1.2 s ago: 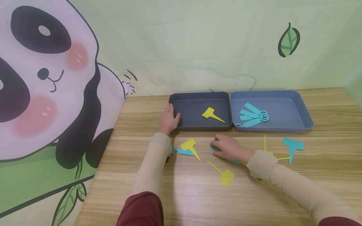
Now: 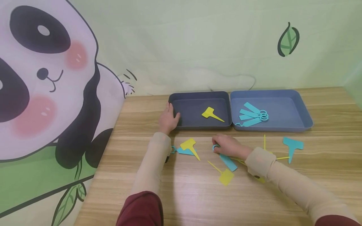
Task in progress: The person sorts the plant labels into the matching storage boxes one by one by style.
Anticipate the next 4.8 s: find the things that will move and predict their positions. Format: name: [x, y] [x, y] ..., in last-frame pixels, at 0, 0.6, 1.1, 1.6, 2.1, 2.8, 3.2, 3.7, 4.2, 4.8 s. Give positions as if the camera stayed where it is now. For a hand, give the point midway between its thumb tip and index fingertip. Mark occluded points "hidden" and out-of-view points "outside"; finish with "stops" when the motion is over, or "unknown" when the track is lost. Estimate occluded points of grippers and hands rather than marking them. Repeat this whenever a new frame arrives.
teal ring plant label: [226, 160] [224, 160] [223, 158] [222, 149] [229, 131] [249, 116] [252, 114] [256, 113] [257, 114] [258, 115]
right hand: [210, 146] [211, 144] [213, 142] [219, 132] [233, 118] [253, 110] [256, 110] [260, 110] [263, 113] [267, 110]

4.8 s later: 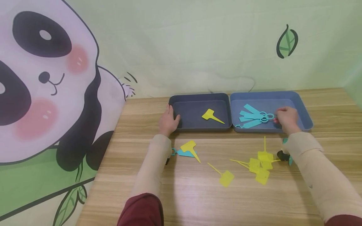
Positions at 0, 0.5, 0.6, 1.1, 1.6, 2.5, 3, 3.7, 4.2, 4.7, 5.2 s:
teal T-shaped plant label: [285, 142] [285, 142] [285, 142] [285, 142] [285, 142] [285, 142] [293, 147] [293, 147] [291, 147] stops
right hand: [267, 112] [268, 112] [267, 113] [268, 122] [275, 135] [283, 141] [285, 142] [287, 144] [287, 144] [287, 148] [283, 141]

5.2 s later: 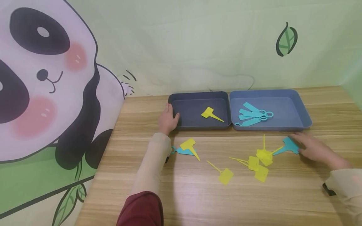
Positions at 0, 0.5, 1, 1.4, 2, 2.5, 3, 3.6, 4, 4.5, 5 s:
teal T-shaped plant label: [289, 146] [289, 147] [294, 149] [293, 146] [279, 134] [260, 128] [248, 123] [232, 119] [223, 116] [213, 116] [211, 119]
right hand: [282, 140] [281, 141] [286, 143] [288, 139] [276, 129] [259, 123] [248, 119] [234, 115] [225, 112] [215, 113] [214, 115]

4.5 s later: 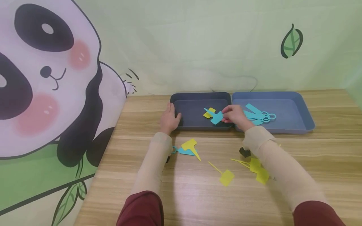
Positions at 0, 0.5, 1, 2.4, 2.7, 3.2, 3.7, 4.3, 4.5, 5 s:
yellow T-shaped plant label: [225, 176] [225, 176] [225, 176] [225, 176] [225, 176] [225, 176] [225, 176] [223, 166] stops
right hand: [217, 114] [216, 116] [213, 118] [210, 137] [212, 146] [215, 159] [217, 165] [218, 160] stops

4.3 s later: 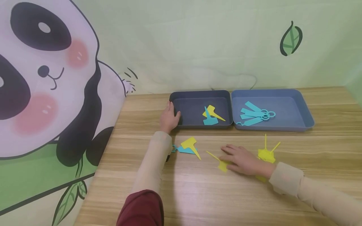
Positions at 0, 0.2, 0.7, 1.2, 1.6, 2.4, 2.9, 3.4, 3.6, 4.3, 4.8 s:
yellow T-shaped plant label: [222, 164] [222, 164] [223, 163] [224, 161] [225, 159] [226, 156] [221, 139] [216, 124] [215, 119] [212, 116] [209, 117]
right hand: [217, 158] [217, 158] [217, 157] [219, 157] [220, 157] [223, 148] [221, 133] [216, 120] [215, 118] [213, 114] [210, 115]

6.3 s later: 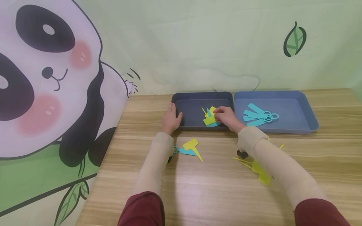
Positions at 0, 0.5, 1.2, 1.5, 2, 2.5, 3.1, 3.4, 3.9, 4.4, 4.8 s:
yellow T-shaped plant label: [192, 146] [192, 146] [192, 146] [191, 147] [192, 147] [197, 147] [202, 146] [203, 146] [205, 147] [212, 147] [215, 149]
right hand: [210, 114] [199, 121] [190, 140] [189, 145] [190, 148] [195, 148] [200, 148] [202, 145] [204, 145] [209, 146] [214, 146]

